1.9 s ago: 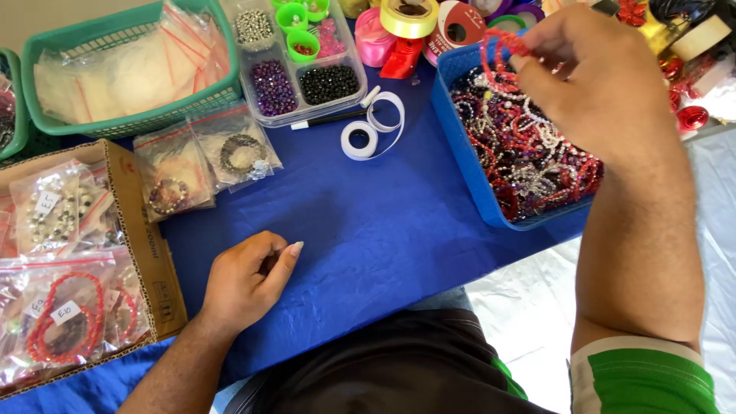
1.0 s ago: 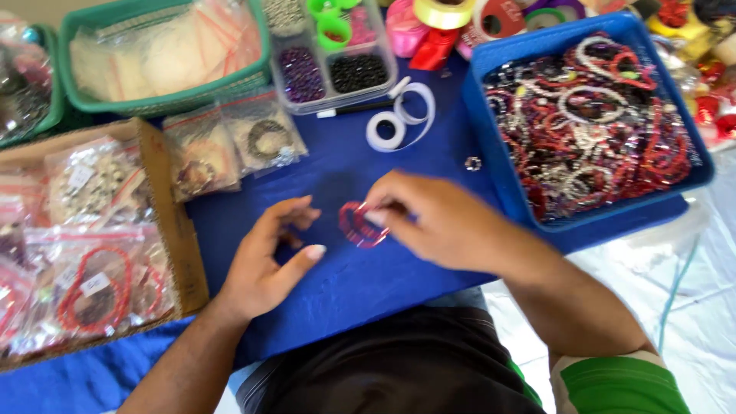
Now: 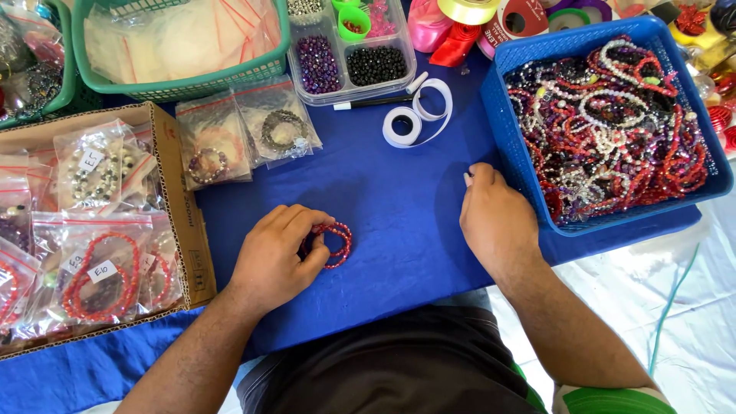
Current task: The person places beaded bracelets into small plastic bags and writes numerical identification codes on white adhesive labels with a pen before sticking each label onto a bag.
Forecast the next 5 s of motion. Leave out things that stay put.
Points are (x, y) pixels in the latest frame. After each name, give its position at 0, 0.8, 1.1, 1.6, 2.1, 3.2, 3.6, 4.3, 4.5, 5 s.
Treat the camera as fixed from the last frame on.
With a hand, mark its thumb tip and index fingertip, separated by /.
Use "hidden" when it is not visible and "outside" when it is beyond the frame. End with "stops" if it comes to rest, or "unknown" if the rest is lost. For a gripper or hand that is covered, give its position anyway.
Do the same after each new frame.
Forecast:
red beaded bracelet: (331, 245) (326, 246) (321, 244) (311, 246) (313, 244) (307, 242) (301, 233) (309, 232) stops
left hand: (320, 242)/(326, 224) (312, 240)/(323, 222) (309, 236)/(316, 215) (306, 246)/(309, 219) (309, 242)/(303, 216) (295, 233)/(300, 220) (243, 131)/(229, 115) (230, 35)/(217, 38) (198, 3)/(186, 11) (293, 213)/(304, 225)
right hand: (467, 181)/(478, 175) (535, 140)/(540, 144) (381, 228)/(390, 211) (330, 255)/(333, 239) (331, 257)/(331, 238) (319, 270)/(322, 249) (320, 258)/(322, 240) (328, 260)/(325, 238) (325, 259)/(324, 234) (365, 190)/(348, 191)

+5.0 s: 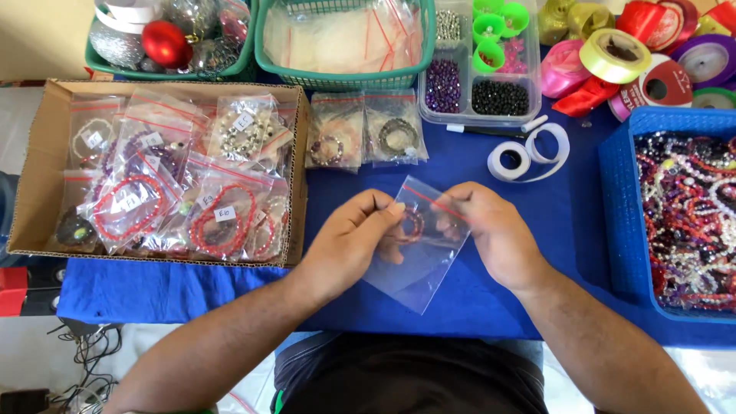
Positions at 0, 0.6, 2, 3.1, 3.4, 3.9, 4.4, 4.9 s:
red beaded bracelet: (404, 224) hidden (436, 193) (419, 226) (416, 233) (410, 237) (396, 251) (403, 248)
small clear zip bag: (416, 244) (411, 251) (394, 234) (396, 248) (399, 246) (402, 251) (401, 243) (401, 235)
left hand: (394, 207)/(398, 221) (401, 228)/(411, 223) (394, 211)/(393, 196) (408, 231)/(404, 215) (408, 231)/(406, 215) (414, 241)/(414, 223) (403, 228)/(404, 212) (408, 234)/(403, 205)
right hand: (464, 204)/(445, 201) (414, 226)/(436, 237) (455, 191)/(450, 182) (431, 220)/(423, 206) (429, 227)/(426, 219) (435, 220)/(429, 208) (433, 227)/(428, 218) (431, 217)/(435, 212)

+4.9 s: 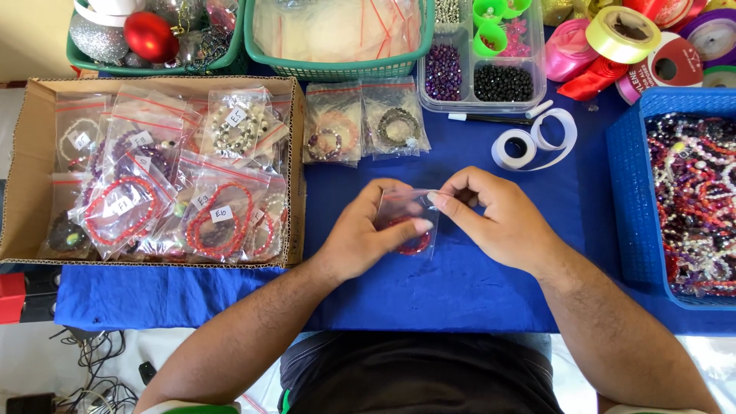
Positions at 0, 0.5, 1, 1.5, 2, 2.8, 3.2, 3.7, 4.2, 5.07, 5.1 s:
red beaded bracelet: (409, 238) (408, 238) (410, 243) (417, 257) (418, 253) (412, 249) (408, 245) (411, 226) stops
small clear zip bag: (407, 224) (412, 223) (414, 225) (419, 238) (421, 233) (415, 230) (410, 224) (412, 209) stops
roll of white adhesive labels: (514, 148) (514, 148) (514, 148) (514, 148) (514, 148) (514, 148) (514, 148) (514, 148) (498, 156) (433, 214) (433, 214)
left hand: (414, 223)/(408, 193) (408, 214)/(407, 201) (391, 196)/(396, 201) (407, 208)/(410, 211) (402, 204)/(411, 204) (399, 192)/(405, 196) (391, 188)/(396, 192) (397, 193)/(396, 177) (401, 202)/(391, 162) (425, 239)/(428, 208) (425, 238)/(428, 207)
right hand: (438, 205)/(442, 200) (446, 194)/(447, 198) (442, 196)/(449, 200) (426, 215)/(427, 213) (426, 213)/(429, 210) (425, 202)/(431, 207) (436, 192)/(432, 200) (469, 160)/(484, 155) (491, 180)/(503, 159) (484, 164)/(482, 152) (490, 155)/(489, 142)

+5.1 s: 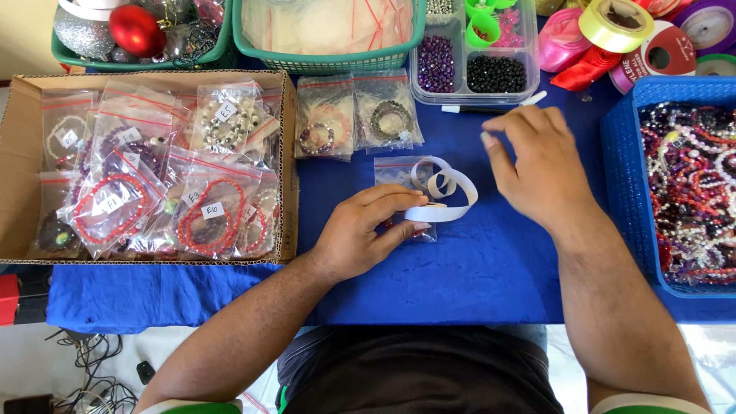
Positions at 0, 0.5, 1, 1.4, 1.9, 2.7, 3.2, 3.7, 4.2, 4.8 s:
roll of white adhesive labels: (428, 207) (421, 200) (421, 191) (422, 189) (416, 193) stops
black pen with white end: (481, 110) (481, 122) (498, 108) (528, 144) (461, 190) (464, 191) (499, 214) (493, 227) (488, 228) (485, 230)
left hand: (420, 231)/(423, 200) (408, 218)/(417, 187) (411, 218)/(413, 170) (414, 218)/(414, 167) (405, 207)/(410, 177) (411, 216)/(412, 183) stops
right hand: (485, 147)/(484, 134) (489, 140)/(499, 124) (491, 135)/(495, 114) (511, 150)/(514, 153) (426, 208)/(434, 179) (434, 197)/(436, 182) (471, 202)/(452, 182) (446, 215)/(446, 202) (441, 213)/(443, 201) (437, 216)/(441, 206)

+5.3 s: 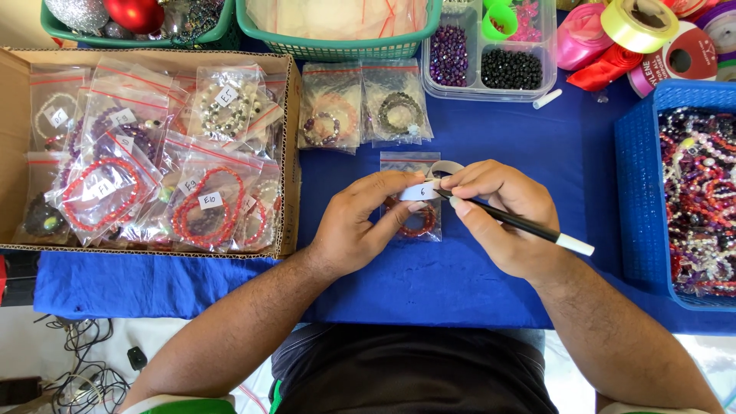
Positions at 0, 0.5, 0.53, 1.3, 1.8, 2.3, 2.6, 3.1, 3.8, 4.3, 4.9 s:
black pen with white end: (513, 221) (510, 225) (511, 226) (504, 223) (524, 217) (528, 151) (517, 126) stops
right hand: (460, 207)/(461, 197) (458, 213)/(456, 200) (458, 213)/(456, 200) (453, 210)/(454, 198) (467, 200)/(469, 187) (527, 136)/(541, 118) (536, 137)/(552, 112) (492, 147)/(499, 129) (427, 201)/(438, 176) (426, 200)/(440, 171) (426, 196)/(435, 174)

